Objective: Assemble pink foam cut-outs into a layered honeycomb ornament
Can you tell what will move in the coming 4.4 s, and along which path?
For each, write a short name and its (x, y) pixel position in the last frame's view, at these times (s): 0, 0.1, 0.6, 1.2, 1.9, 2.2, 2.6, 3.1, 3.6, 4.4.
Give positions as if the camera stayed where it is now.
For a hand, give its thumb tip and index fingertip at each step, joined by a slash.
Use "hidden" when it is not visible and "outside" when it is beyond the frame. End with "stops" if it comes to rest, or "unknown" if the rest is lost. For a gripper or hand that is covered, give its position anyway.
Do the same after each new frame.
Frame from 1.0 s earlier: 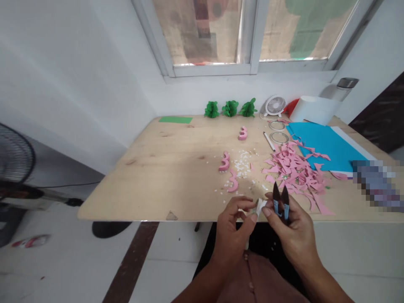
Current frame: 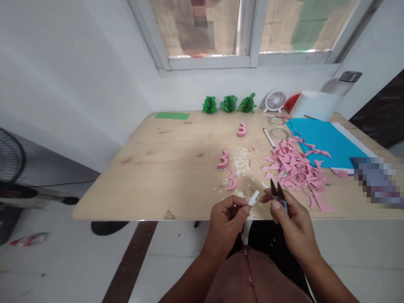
blue-handled thread snips: (279, 197) (277, 200) (270, 211) (265, 207) (267, 212) (267, 213) (267, 215) (268, 214) (269, 214) (303, 205)
thin roll of white tape: (247, 207) (247, 207) (251, 210) (251, 211) (248, 213) (248, 214) (249, 214) (250, 214) (252, 214) (257, 165)
left hand: (251, 207)/(250, 214) (251, 206)/(248, 211) (255, 211)/(255, 218) (256, 212)/(254, 221) (254, 214)/(255, 219) (254, 213)/(253, 218) (254, 213)/(254, 218) (253, 213)/(252, 218) (256, 214)/(254, 219) (268, 170)/(273, 168)
right hand: (271, 201)/(264, 195) (274, 200)/(262, 196) (269, 206)/(258, 220) (266, 207)/(265, 227) (261, 214)/(260, 224) (261, 215)/(260, 224) (260, 216)/(260, 224) (260, 215)/(259, 218) (261, 215)/(260, 215) (296, 204)/(292, 196)

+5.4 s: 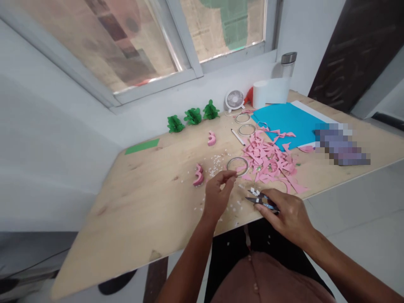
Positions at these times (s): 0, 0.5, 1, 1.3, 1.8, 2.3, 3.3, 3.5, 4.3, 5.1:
blue-handled thread snips: (263, 202) (248, 212) (244, 212) stops
left hand: (233, 178)/(236, 174) (232, 201)/(238, 203) (226, 212)/(224, 195) (229, 213)/(232, 200) (228, 212)/(231, 200) (223, 217)/(210, 195) (228, 216)/(231, 197) (228, 216)/(232, 196) (226, 216)/(230, 194) (226, 216)/(232, 197)
right hand: (258, 205)/(257, 197) (245, 217)/(249, 209) (241, 215)/(248, 211) (239, 215)/(245, 208) (237, 216)/(243, 210) (237, 212)/(245, 207) (238, 212)/(238, 201) stops

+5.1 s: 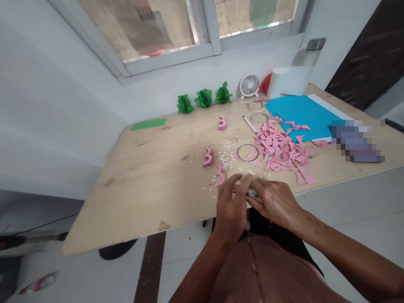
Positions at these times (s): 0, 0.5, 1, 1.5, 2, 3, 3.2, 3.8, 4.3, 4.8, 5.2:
blue-handled thread snips: (254, 194) (259, 185) (267, 165) (266, 160) (269, 165) stops
pink foam 3-shaped cut-out: (220, 175) (220, 175) (220, 175) (220, 175) (220, 175) (221, 178) (221, 187) (216, 203) (228, 208) (230, 207) (227, 197)
left hand: (241, 195)/(250, 177) (232, 196)/(223, 172) (220, 199)/(203, 177) (214, 201)/(199, 181) (205, 195)/(194, 181) (199, 185)/(188, 171) (202, 184)/(184, 169) (211, 188)/(192, 170) (228, 194)/(211, 171) (230, 194)/(215, 171) (224, 190)/(212, 169)
right hand: (248, 195)/(248, 186) (256, 188)/(259, 183) (263, 168)/(269, 166) (261, 162)/(267, 160) (243, 176)/(243, 174) (226, 180)/(233, 188) (226, 190)/(232, 197) (226, 205)/(233, 213) (234, 178)/(233, 178) (235, 178)/(237, 180) (233, 187)/(233, 191)

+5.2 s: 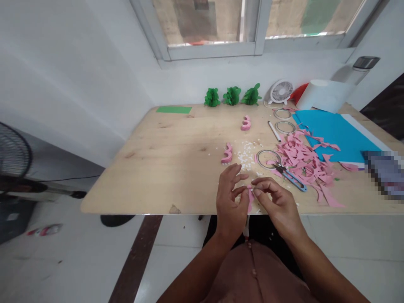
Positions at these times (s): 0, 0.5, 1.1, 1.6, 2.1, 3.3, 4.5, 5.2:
pink foam 3-shaped cut-out: (250, 199) (251, 196) (250, 196) (249, 196) (246, 195) (247, 209) (252, 224) (248, 196)
left hand: (246, 191)/(240, 168) (246, 192)/(246, 171) (247, 195)/(249, 174) (243, 194)/(247, 174) (241, 192)/(246, 177) (246, 195)/(229, 173) (258, 212)/(247, 181) (248, 186)/(237, 166)
right hand: (256, 190)/(255, 195) (254, 191)/(254, 196) (254, 191)/(255, 198) (251, 192)/(251, 198) (251, 194)/(247, 197) (251, 196)/(252, 205) (260, 187)/(256, 189) (251, 205)/(248, 205)

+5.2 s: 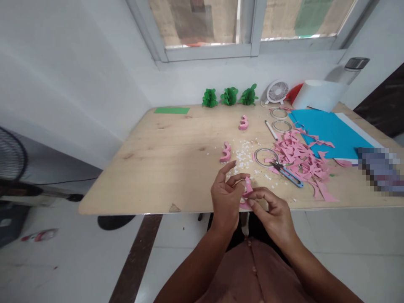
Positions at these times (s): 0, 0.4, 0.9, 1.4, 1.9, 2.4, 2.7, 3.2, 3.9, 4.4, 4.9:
left hand: (246, 182)/(235, 164) (245, 188)/(238, 179) (245, 190)/(236, 174) (247, 191)/(237, 173) (247, 192)/(238, 173) (249, 192)/(239, 174) (249, 192)/(236, 174) (249, 193)/(236, 175) (245, 191)/(230, 170) stops
right hand: (250, 201)/(247, 201) (256, 193)/(254, 193) (254, 193)/(252, 194) (253, 193)/(252, 194) (253, 194)/(252, 195) (254, 194)/(253, 194) (253, 194)/(253, 195) (252, 194)/(252, 195) (252, 193)/(247, 192) (253, 194)/(248, 191) (257, 194)/(251, 190)

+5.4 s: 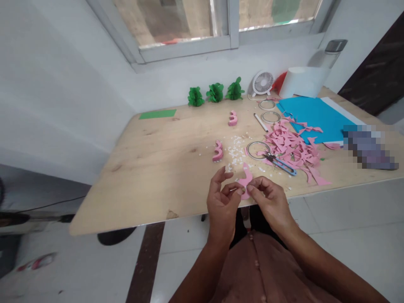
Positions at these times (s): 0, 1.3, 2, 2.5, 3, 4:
pink foam 3-shaped cut-out: (246, 182) (251, 190) (241, 169) (244, 171) (242, 171) (255, 168)
left hand: (242, 190)/(225, 169) (243, 197)/(241, 182) (237, 184)/(222, 170) (243, 187)/(243, 184) (245, 191)/(246, 192) (241, 191)/(247, 195)

